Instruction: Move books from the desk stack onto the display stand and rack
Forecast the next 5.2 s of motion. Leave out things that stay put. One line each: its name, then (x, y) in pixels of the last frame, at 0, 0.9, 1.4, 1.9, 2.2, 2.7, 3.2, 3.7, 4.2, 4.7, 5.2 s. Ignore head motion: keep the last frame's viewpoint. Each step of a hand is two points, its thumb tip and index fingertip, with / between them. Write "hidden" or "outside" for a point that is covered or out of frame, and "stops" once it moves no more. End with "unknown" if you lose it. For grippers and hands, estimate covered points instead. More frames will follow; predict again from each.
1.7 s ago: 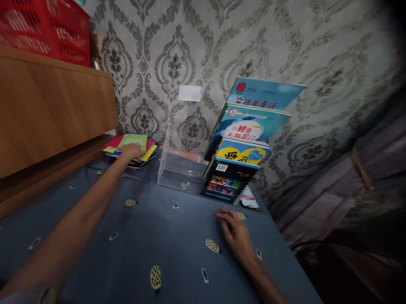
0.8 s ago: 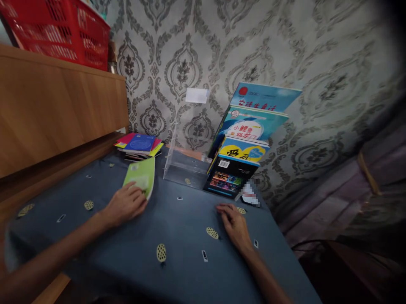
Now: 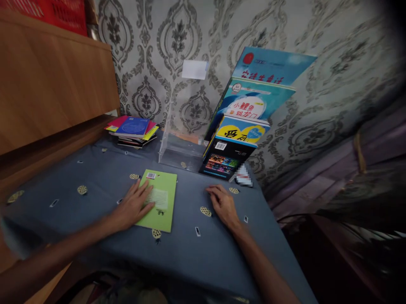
green paperback with a girl on the cover: (156, 200) (188, 215) (189, 215) (190, 212) (189, 213) (177, 237) (206, 204) (179, 208) (179, 208) (179, 208) (180, 204)
left hand: (152, 203)/(153, 188) (178, 200)/(181, 193) (192, 203)/(199, 196) (205, 253)/(217, 247) (199, 268)/(217, 264) (189, 301)/(209, 288) (213, 195)/(197, 188) (190, 204)/(192, 197) (164, 193)/(170, 181) (169, 197)/(169, 180) (189, 254)/(201, 224)
right hand: (212, 193)/(203, 191) (203, 199)/(198, 185) (209, 196)/(203, 183) (205, 199)/(201, 185) (201, 203)/(199, 189) (193, 231)/(190, 208) (198, 228)/(192, 218) (201, 228)/(201, 231) (159, 196)/(158, 179) (189, 191)/(187, 180) (191, 188)/(188, 179)

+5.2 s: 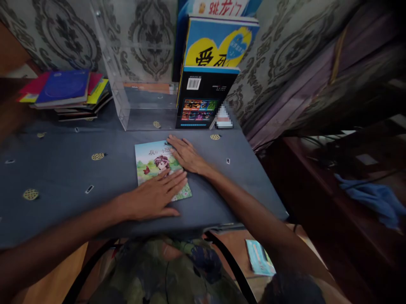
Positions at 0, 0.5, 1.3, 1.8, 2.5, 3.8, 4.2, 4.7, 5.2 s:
green paperback with a girl on the cover: (162, 170) (152, 167) (151, 160) (151, 159) (151, 161) stops
left hand: (179, 212)/(186, 182) (158, 208)/(167, 207) (167, 169)/(165, 168) (163, 167)/(164, 165) (152, 189)/(154, 174) (143, 139)/(149, 134) (143, 139)/(149, 134) (142, 139)/(149, 134) (139, 140)/(144, 134)
right hand: (170, 150)/(164, 140) (181, 152)/(175, 147) (192, 154)/(184, 151) (183, 170)/(179, 170) (177, 158)/(170, 149) (164, 191)/(152, 185) (164, 150)/(163, 138) (128, 203)/(117, 189) (153, 171)/(158, 149)

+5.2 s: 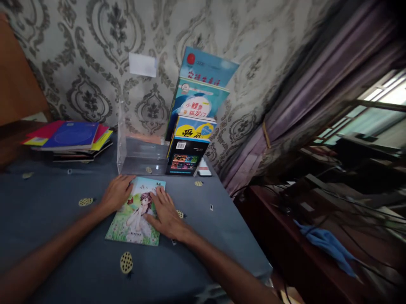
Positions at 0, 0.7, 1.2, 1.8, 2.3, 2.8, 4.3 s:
green paperback with a girl on the cover: (140, 209) (151, 213) (168, 202) (179, 195) (194, 145) (189, 157) (188, 155)
left hand: (132, 184)/(137, 178) (143, 178)/(144, 179) (159, 201)/(160, 188) (172, 196)/(167, 186) (178, 149)/(175, 144) (175, 157)/(172, 156) (171, 154)/(170, 146)
right hand: (142, 218)/(149, 194) (162, 191)/(165, 182) (195, 193)/(176, 183) (201, 179)/(196, 180) (214, 146)/(213, 147) (203, 158)/(203, 151) (204, 153)/(202, 145)

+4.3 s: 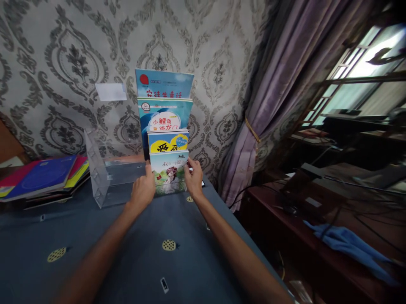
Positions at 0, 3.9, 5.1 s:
blue booklet with a white circle design: (43, 175) (31, 199) (126, 281)
left hand: (151, 175)/(149, 166) (20, 229)/(50, 210) (123, 231)/(125, 216)
right hand: (186, 166)/(183, 157) (120, 241)/(117, 239) (144, 220)/(137, 216)

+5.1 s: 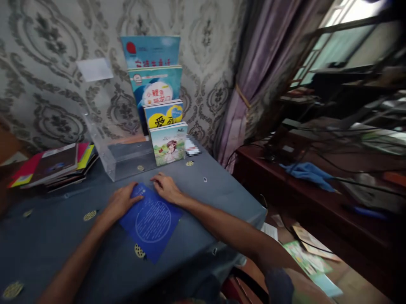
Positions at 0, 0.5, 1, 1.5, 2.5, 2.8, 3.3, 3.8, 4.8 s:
blue booklet with a white circle design: (151, 221) (150, 199) stops
left hand: (140, 193)/(138, 184) (126, 197)/(127, 192) (126, 205)/(135, 193) (152, 200)/(159, 188) (121, 247)/(132, 232) (123, 243)/(131, 232) (130, 240)/(135, 227) (130, 238)/(135, 227) (144, 190)/(141, 180)
right hand: (155, 182)/(149, 181) (143, 203)/(136, 200) (148, 204)/(144, 192) (161, 193)/(157, 183) (160, 193)/(157, 184) (139, 247)/(133, 224) (172, 215)/(165, 207) (167, 182)/(162, 176) (167, 233)/(161, 220)

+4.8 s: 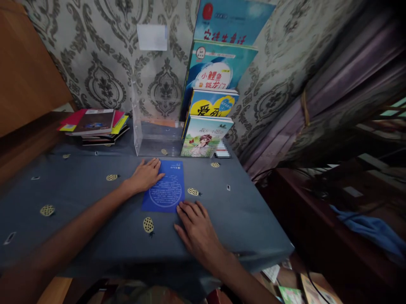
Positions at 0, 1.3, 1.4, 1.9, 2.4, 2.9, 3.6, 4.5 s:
blue booklet with a white circle design: (165, 186) (168, 186) (168, 186) (166, 188) (166, 191) (169, 191) (199, 137) (204, 137)
left hand: (162, 173)/(162, 163) (166, 216)/(173, 193) (167, 223)/(176, 199) (162, 199)/(168, 182) (163, 169)/(155, 164) (160, 188)/(160, 184) (189, 142)/(189, 142) (186, 134)/(187, 136)
right hand: (176, 223)/(173, 208) (170, 169)/(169, 161) (170, 170)/(169, 161) (170, 187)/(169, 175) (170, 189)/(170, 176) (176, 185)/(179, 168) (220, 142)/(216, 143) (221, 141)/(216, 142)

